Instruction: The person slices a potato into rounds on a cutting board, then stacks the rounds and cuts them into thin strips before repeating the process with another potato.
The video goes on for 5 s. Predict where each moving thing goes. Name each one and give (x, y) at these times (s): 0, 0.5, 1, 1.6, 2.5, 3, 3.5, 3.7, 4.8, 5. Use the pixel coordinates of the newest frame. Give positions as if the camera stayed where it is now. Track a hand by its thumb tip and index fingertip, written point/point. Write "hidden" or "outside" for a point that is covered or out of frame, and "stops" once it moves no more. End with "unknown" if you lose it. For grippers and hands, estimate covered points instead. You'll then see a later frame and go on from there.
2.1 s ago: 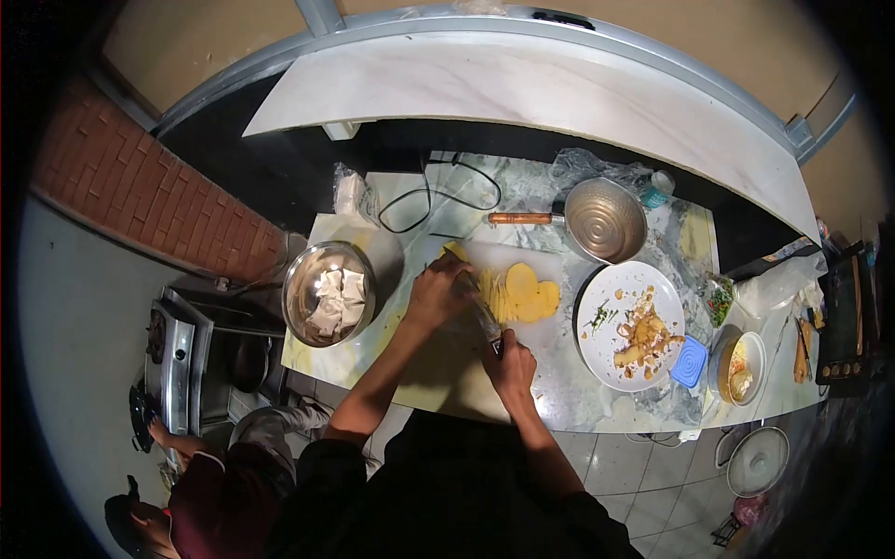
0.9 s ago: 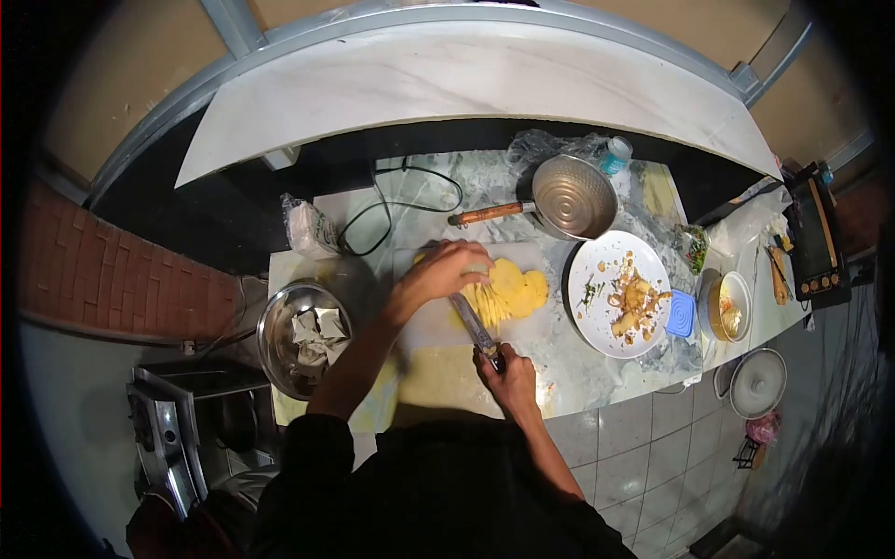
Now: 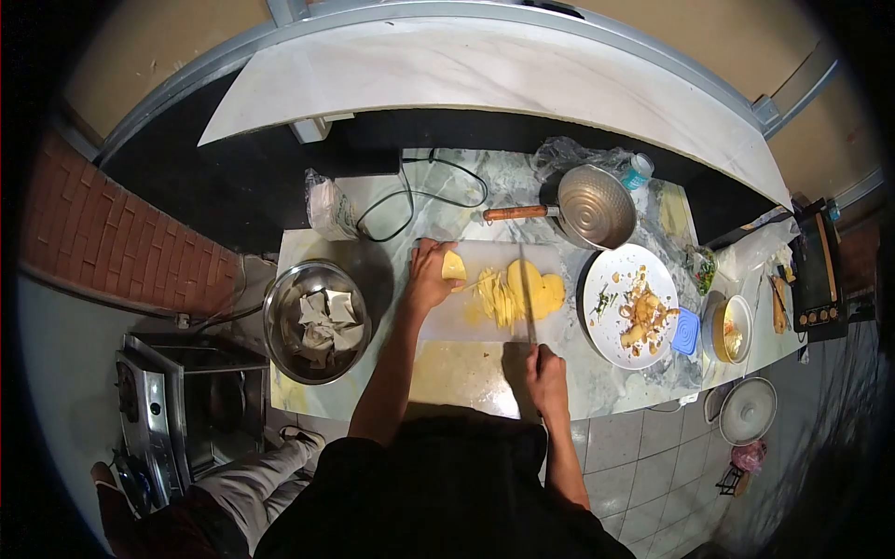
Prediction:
kitchen knife: (529, 303) (472, 314) (470, 306) (467, 298) (462, 299) (468, 313) (476, 310) (466, 303) (465, 319) (474, 335)
stack of potato slices: (450, 266) (433, 270) (449, 297) stops
left hand: (458, 281)/(452, 244) (441, 270)/(436, 252) (456, 303)/(453, 273) (457, 312)/(452, 278) stops
right hand: (531, 347)/(534, 359) (483, 357)/(483, 361) (476, 349)/(483, 352) (471, 346)/(480, 346) (467, 346)/(477, 353) (478, 357)/(489, 363) (485, 360)/(492, 360) (474, 353)/(484, 356) (481, 377)/(490, 378) (491, 391)/(501, 392)

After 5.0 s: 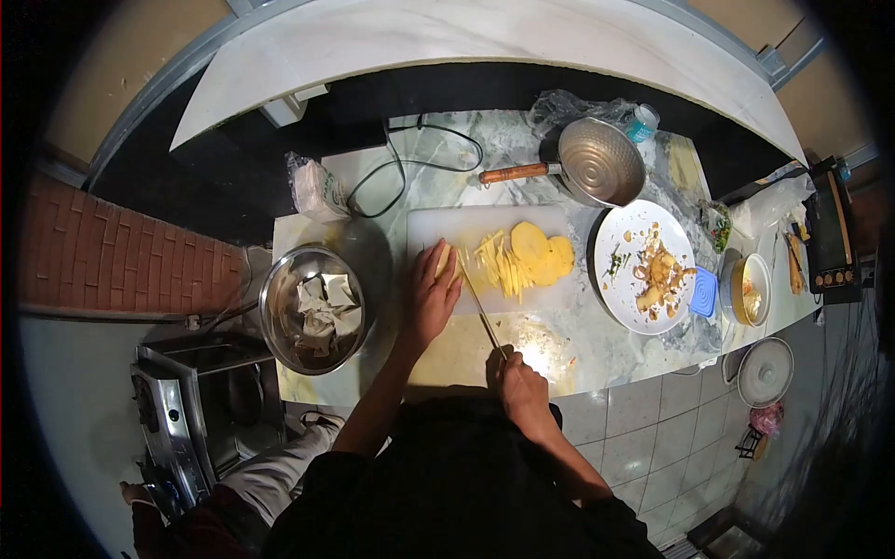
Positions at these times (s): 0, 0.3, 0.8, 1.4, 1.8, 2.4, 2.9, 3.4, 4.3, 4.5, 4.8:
kitchen knife: (480, 307) (477, 291) (465, 273) (459, 271) (458, 269) (477, 303) (465, 272) (458, 273) (466, 295) (476, 303) (482, 291)
right hand: (502, 366)/(513, 366) (493, 346)/(504, 352) (475, 324)/(484, 323) (469, 324)/(483, 326) (466, 324)/(479, 323) (500, 354)/(510, 357) (480, 322)/(494, 326) (471, 325)/(485, 324) (481, 349)/(494, 346) (492, 354)/(505, 355) (496, 346)/(507, 350)

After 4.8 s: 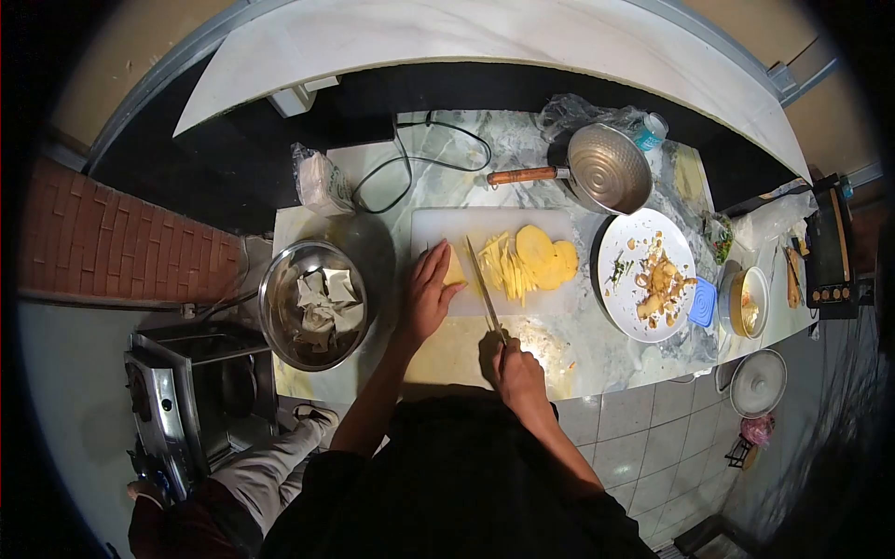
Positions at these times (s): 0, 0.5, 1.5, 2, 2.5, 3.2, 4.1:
kitchen knife: (485, 292) (463, 273) (464, 282) (489, 294) (463, 271) (453, 265) (480, 288)
right hand: (497, 348)/(508, 353) (476, 319)/(489, 324) (481, 335)/(493, 338) (506, 351)/(512, 351) (476, 319)/(490, 318) (479, 321)/(485, 318) (495, 338)/(506, 341)

